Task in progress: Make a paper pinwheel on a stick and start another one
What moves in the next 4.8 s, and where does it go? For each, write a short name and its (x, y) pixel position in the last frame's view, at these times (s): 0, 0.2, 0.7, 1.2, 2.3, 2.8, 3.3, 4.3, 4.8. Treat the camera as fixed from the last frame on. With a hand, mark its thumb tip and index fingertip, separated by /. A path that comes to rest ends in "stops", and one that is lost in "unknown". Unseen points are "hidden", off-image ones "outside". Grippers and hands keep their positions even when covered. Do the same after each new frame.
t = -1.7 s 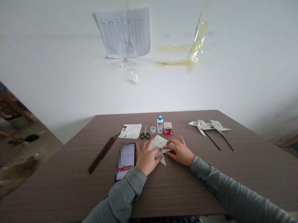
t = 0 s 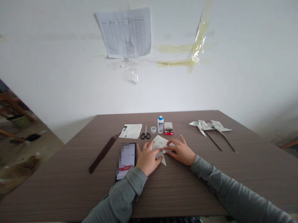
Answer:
right hand: (166, 151)/(161, 151) (166, 151)/(162, 150) (166, 150)/(162, 151) (165, 149)/(162, 150) (166, 149)/(162, 150) (166, 149)/(162, 151) (167, 151)/(163, 152) (174, 148)/(164, 148) (170, 151)/(165, 147)

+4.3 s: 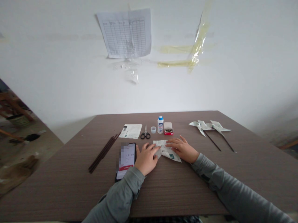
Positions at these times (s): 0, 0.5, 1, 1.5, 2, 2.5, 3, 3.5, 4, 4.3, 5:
white glue bottle with blue top: (160, 125) (160, 125) (160, 125) (160, 125) (160, 125) (160, 125) (160, 125) (160, 125) (160, 125) (165, 123) (175, 134)
left hand: (153, 156)/(162, 148) (156, 152)/(161, 147) (159, 153)/(162, 148) (161, 154)/(162, 148) stops
right hand: (173, 148)/(164, 147) (170, 150)/(165, 147) (169, 150)/(164, 149) (169, 150)/(165, 149) (170, 150)/(165, 145) (169, 152)/(165, 146) (171, 138)/(165, 131) (165, 129)/(156, 124) (166, 128)/(155, 123) (169, 125)/(158, 119) (170, 137)/(169, 132)

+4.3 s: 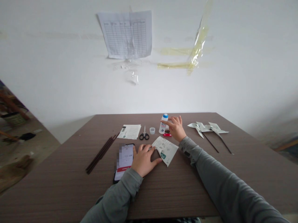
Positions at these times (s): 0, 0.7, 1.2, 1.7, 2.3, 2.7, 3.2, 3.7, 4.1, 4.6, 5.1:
white glue bottle with blue top: (164, 124) (174, 136) (168, 138) (167, 140) (167, 139) (168, 139) (168, 139) (173, 136) (171, 136) (175, 133) (175, 133)
right hand: (169, 127)/(158, 120) (169, 138)/(168, 133) (162, 143)/(168, 145) (162, 146)/(167, 147) (162, 145)/(168, 146) (162, 145)/(168, 147) (162, 145)/(169, 147) (165, 140)/(166, 135) (174, 138)/(168, 130) (175, 134)/(171, 134) (173, 132)/(178, 132)

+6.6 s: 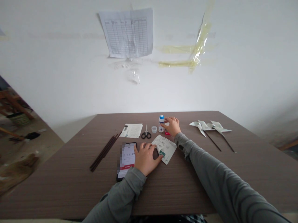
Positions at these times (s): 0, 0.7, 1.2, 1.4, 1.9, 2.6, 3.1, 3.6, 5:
left hand: (159, 155)/(157, 149) (159, 155)/(158, 149) (160, 155)/(159, 149) (160, 155)/(159, 149) (160, 155)/(158, 148) (160, 155)/(159, 148) (161, 156)/(160, 147) (160, 155)/(161, 146) (161, 156)/(165, 148)
right hand: (160, 124)/(161, 122) (166, 131)/(166, 130) (168, 157)/(165, 156) (168, 158)/(165, 155) (171, 153)/(164, 153) (169, 147)/(165, 145) (170, 146)/(166, 146) (169, 148)/(164, 148) (169, 149)/(162, 149)

